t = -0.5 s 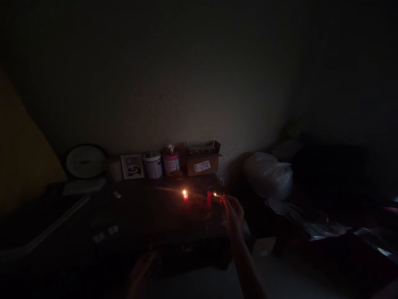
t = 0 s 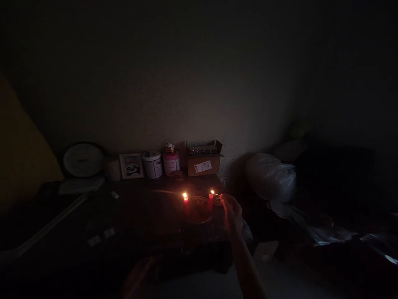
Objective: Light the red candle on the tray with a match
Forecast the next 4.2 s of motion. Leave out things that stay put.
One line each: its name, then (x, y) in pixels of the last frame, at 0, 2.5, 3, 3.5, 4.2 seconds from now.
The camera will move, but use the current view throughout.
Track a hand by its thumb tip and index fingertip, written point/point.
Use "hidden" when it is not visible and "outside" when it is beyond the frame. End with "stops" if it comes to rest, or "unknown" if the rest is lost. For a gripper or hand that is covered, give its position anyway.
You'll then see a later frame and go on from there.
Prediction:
wooden matchstick: (217, 194) (237, 203) (224, 199) hidden hidden
right hand: (223, 196)/(221, 197) (247, 204)/(245, 207) (226, 197)/(227, 199) (229, 208)/(226, 207) (190, 259)/(189, 260)

